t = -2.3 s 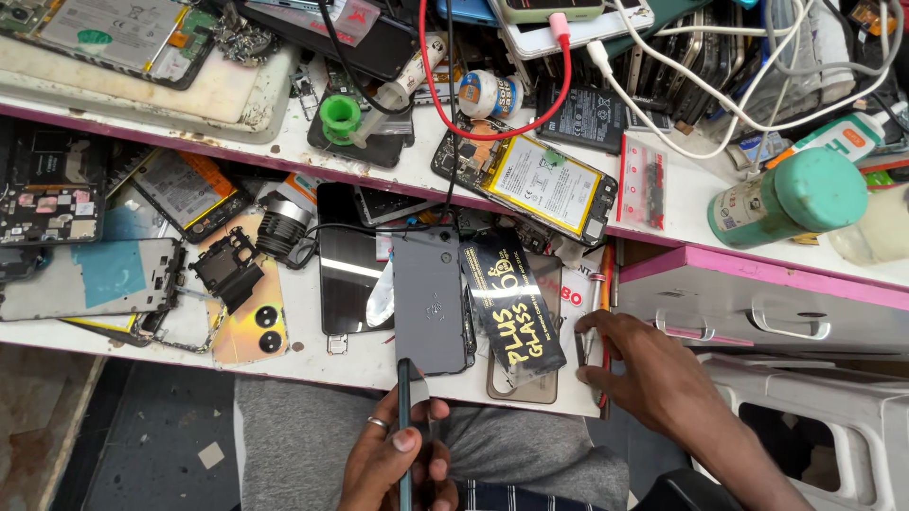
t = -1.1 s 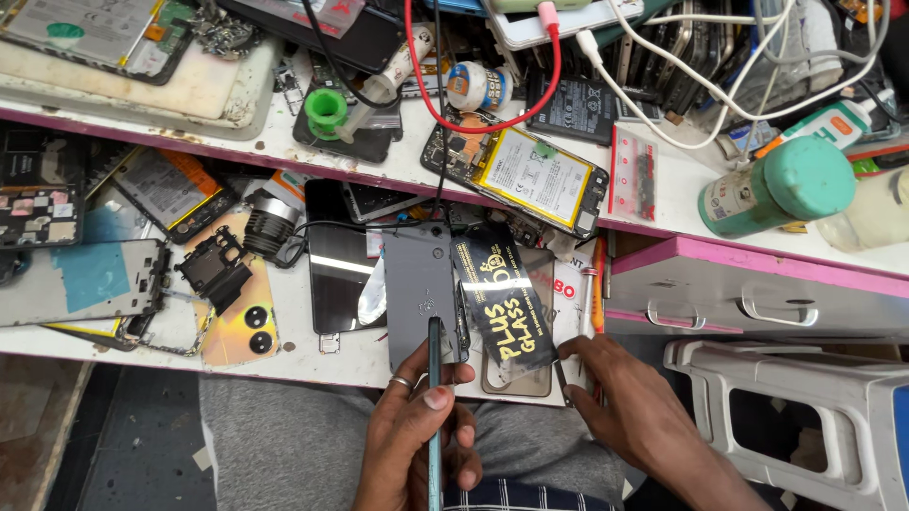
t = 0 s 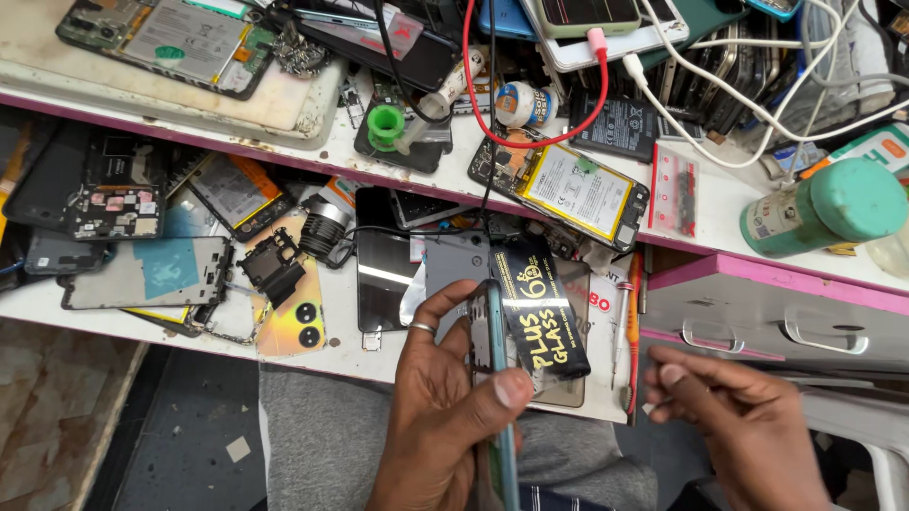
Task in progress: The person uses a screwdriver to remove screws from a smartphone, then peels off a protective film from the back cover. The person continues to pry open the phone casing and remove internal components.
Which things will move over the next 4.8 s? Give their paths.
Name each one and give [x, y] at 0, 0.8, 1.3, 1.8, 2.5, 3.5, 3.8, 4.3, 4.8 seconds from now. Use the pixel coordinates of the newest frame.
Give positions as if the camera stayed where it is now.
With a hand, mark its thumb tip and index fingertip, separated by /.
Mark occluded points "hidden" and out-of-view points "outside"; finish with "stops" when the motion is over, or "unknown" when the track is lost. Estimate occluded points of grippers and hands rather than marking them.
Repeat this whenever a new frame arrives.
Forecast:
dark teal smartphone with cracked screen: [497, 405] [517, 415] [526, 416] [514, 403] [519, 408] [484, 396] [504, 417] [526, 429] [508, 415]
left hand: [520, 370]/[472, 289] [516, 345]/[467, 279] [523, 345]/[458, 281] [526, 350]/[448, 286] [528, 350]/[450, 287] [534, 380]/[426, 311] [530, 378]/[440, 298] [523, 380]/[480, 296] [537, 368]/[458, 294]
right hand: [673, 375]/[656, 356] [576, 372]/[572, 336] [567, 365]/[574, 330] [566, 372]/[581, 342] [569, 375]/[583, 341] [557, 401]/[566, 370] [572, 399]/[567, 368] [583, 375]/[558, 376] [593, 354]/[559, 331]

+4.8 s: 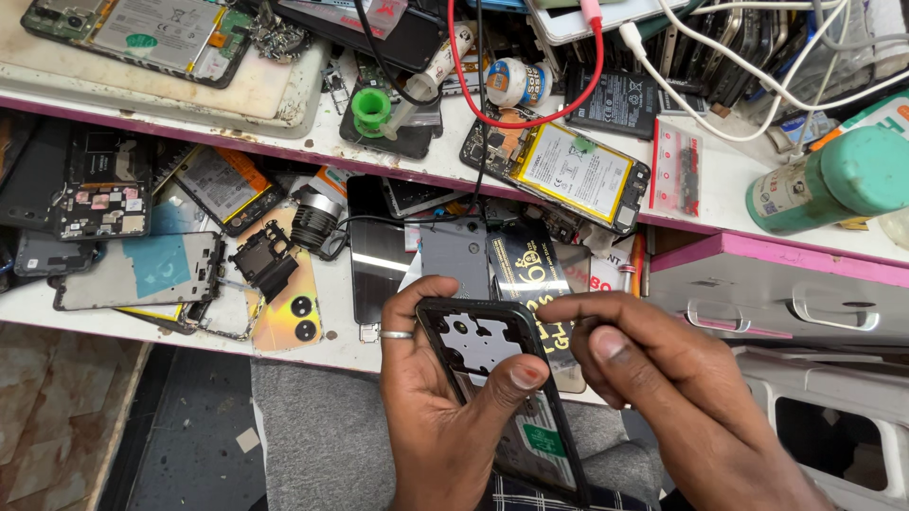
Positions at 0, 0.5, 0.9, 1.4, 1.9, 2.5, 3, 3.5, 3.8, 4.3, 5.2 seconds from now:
dark teal smartphone with cracked screen: [508, 405] [506, 405] [499, 396] [517, 406] [470, 376] [433, 364] [424, 402] [436, 411] [400, 427] [377, 414] [462, 441]
thin metal pry blade: [553, 357] [549, 352] [546, 357] hidden hidden hidden hidden hidden hidden hidden [497, 388]
small black SIM tray: hidden hidden hidden hidden hidden [478, 284] [456, 261] [436, 262] stops
left hand: [537, 356]/[457, 281] [528, 360]/[452, 279] [532, 364]/[451, 280] [536, 355]/[473, 281] [501, 326]/[436, 282] [449, 299]/[393, 279] [401, 320]/[402, 295] [406, 346]/[437, 292] [323, 350]/[438, 292] [282, 352]/[371, 278] [451, 400]/[451, 372]
right hand: [598, 341]/[563, 317] [567, 368]/[556, 335] [570, 371]/[561, 346] [579, 335]/[548, 345] [517, 329]/[525, 320] [515, 284]/[524, 294] [483, 257]/[494, 266] [496, 349]/[487, 343] [525, 357]/[508, 345] [468, 444]/[480, 453] [510, 405]/[505, 368]

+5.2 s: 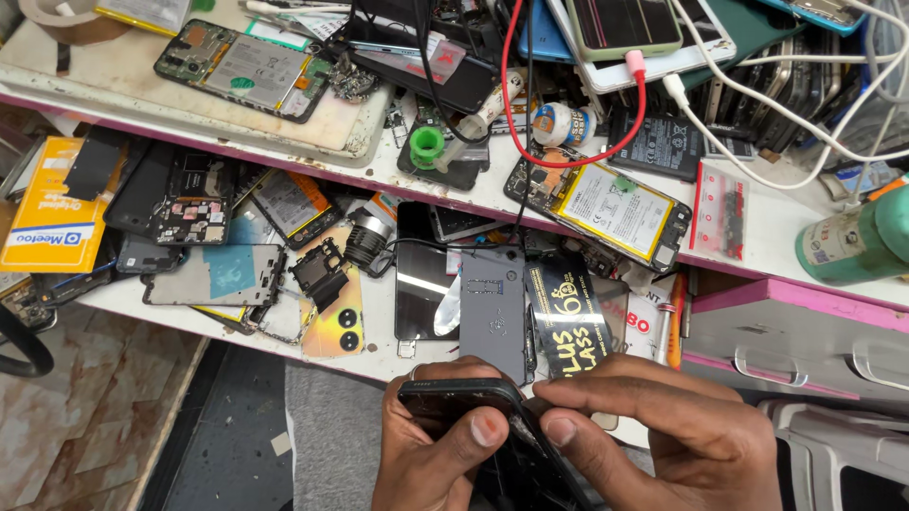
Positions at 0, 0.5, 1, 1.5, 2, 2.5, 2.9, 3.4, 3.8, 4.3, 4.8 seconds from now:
dark teal smartphone with cracked screen: [500, 454] [510, 455] [477, 435] [467, 458] [460, 468] [454, 445] [458, 431] [457, 459] [464, 461] [440, 430] [433, 424]
thin metal pry blade: [537, 406] [544, 398] [538, 412] [537, 427] [525, 424] [519, 416] [520, 399] [524, 415] [545, 425] [572, 438] [572, 441]
left hand: [492, 413]/[493, 388] [506, 416]/[506, 384] [523, 431]/[513, 396] [529, 450]/[506, 415] [519, 449]/[504, 429] [501, 441]/[498, 399] [512, 413]/[494, 376] [517, 437]/[496, 400] [499, 418]/[489, 399] [374, 393]/[383, 354] [378, 380]/[384, 349]
right hand: [549, 424]/[546, 388] [555, 411]/[562, 374] [557, 428]/[560, 409] [571, 457]/[565, 422] [540, 450]/[532, 424] [533, 421]/[535, 400] [535, 409]/[543, 390] [553, 440]/[550, 414] [587, 452]/[579, 429] [527, 427]/[521, 397] [529, 431]/[522, 405]

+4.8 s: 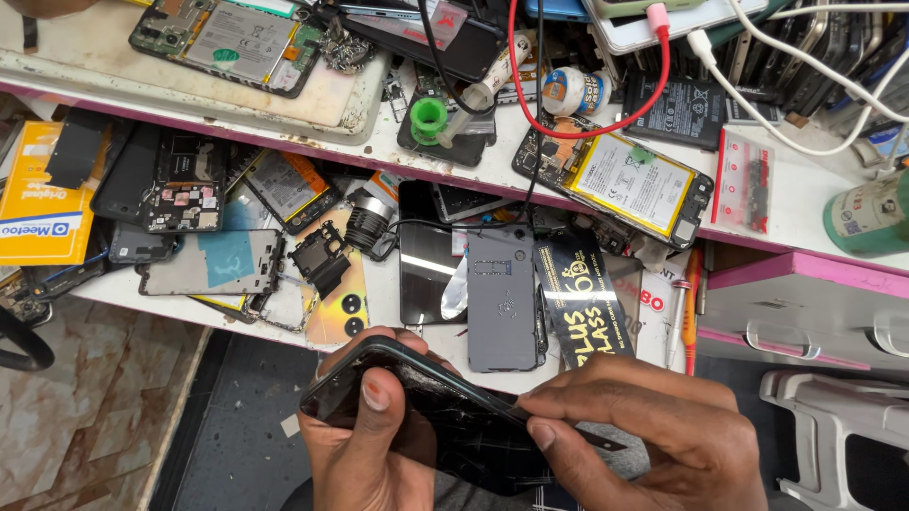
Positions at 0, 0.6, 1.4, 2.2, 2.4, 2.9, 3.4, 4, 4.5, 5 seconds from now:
dark teal smartphone with cracked screen: [438, 420] [431, 417] [396, 417] [391, 420] [389, 409] [368, 403] [367, 408] [365, 410] [358, 413] [349, 423]
thin metal pry blade: [585, 436] [562, 429] [533, 421] [557, 428] [563, 430] [580, 435] [552, 427] [524, 420] [529, 424] hidden
left hand: [378, 377]/[383, 343] [388, 388]/[392, 353] [309, 377]/[308, 339] [330, 389]/[334, 350] [322, 367]/[330, 329] [255, 351]/[258, 327] [277, 389]/[296, 335] [237, 364]/[260, 335] [222, 369]/[247, 338] [225, 408]/[262, 366]
right hand: [539, 426]/[532, 400] [537, 421]/[537, 407] [547, 428]/[541, 406] [534, 425]/[532, 410] [536, 424]/[528, 406] [536, 428]/[529, 403] [527, 415]/[529, 410] [546, 424]/[534, 418] stops

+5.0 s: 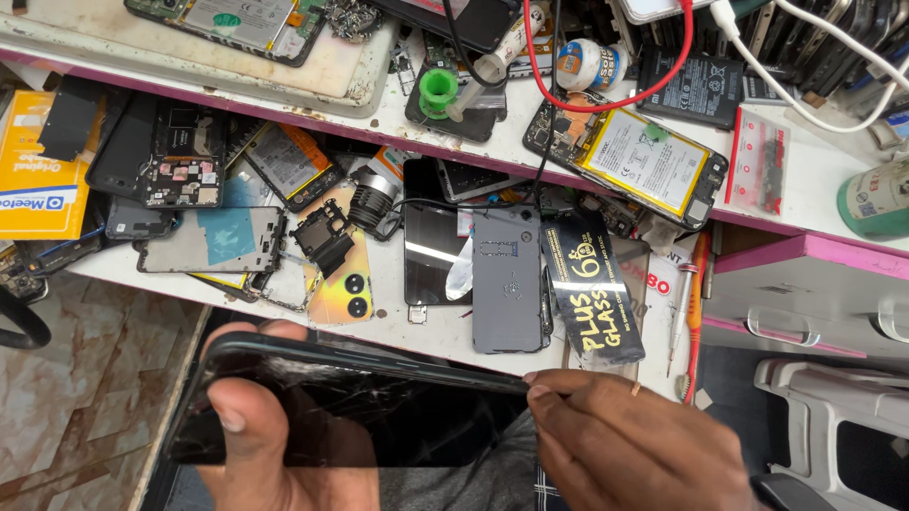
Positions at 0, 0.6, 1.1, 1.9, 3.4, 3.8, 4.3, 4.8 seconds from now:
dark teal smartphone with cracked screen: [352, 405] [345, 405] [372, 391] [540, 442] [512, 444] [518, 458] [522, 451] [518, 466]
left hand: [223, 388]/[260, 345] [226, 397]/[261, 347] [238, 331]/[282, 302] [541, 460]/[545, 422] [560, 448]/[562, 409] [561, 459]/[558, 425] [559, 436]/[555, 418] [562, 454]/[556, 435]
right hand: [535, 402]/[539, 405] [540, 402]/[533, 389] [550, 367]/[538, 368] [578, 457]/[587, 431] [600, 434]/[590, 396] [608, 452]/[587, 427] [568, 449]/[561, 424] [602, 463]/[575, 436]

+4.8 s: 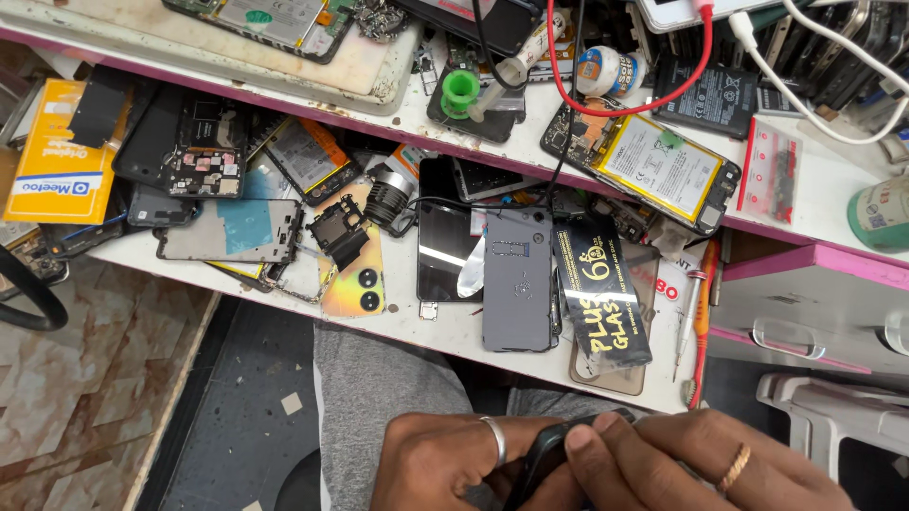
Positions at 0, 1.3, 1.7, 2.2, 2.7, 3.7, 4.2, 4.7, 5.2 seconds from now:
dark teal smartphone with cracked screen: [534, 466] [494, 473] [514, 459] [534, 466] [506, 448] [506, 442] [511, 446] [501, 465] [502, 465]
left hand: [578, 455]/[572, 437] [555, 477]/[556, 439] [555, 464]/[549, 438] [561, 480]/[554, 450] [548, 462]/[548, 423] [535, 449]/[522, 408] [546, 455]/[533, 415] [537, 464]/[523, 435] [540, 472]/[527, 431]
right hand: [615, 468]/[589, 440] [592, 493]/[586, 448] [581, 442]/[571, 421] [574, 439]/[572, 458] [593, 466]/[584, 440] [611, 432]/[585, 406] [606, 456]/[584, 416] [584, 452]/[609, 453] [581, 482]/[561, 426]

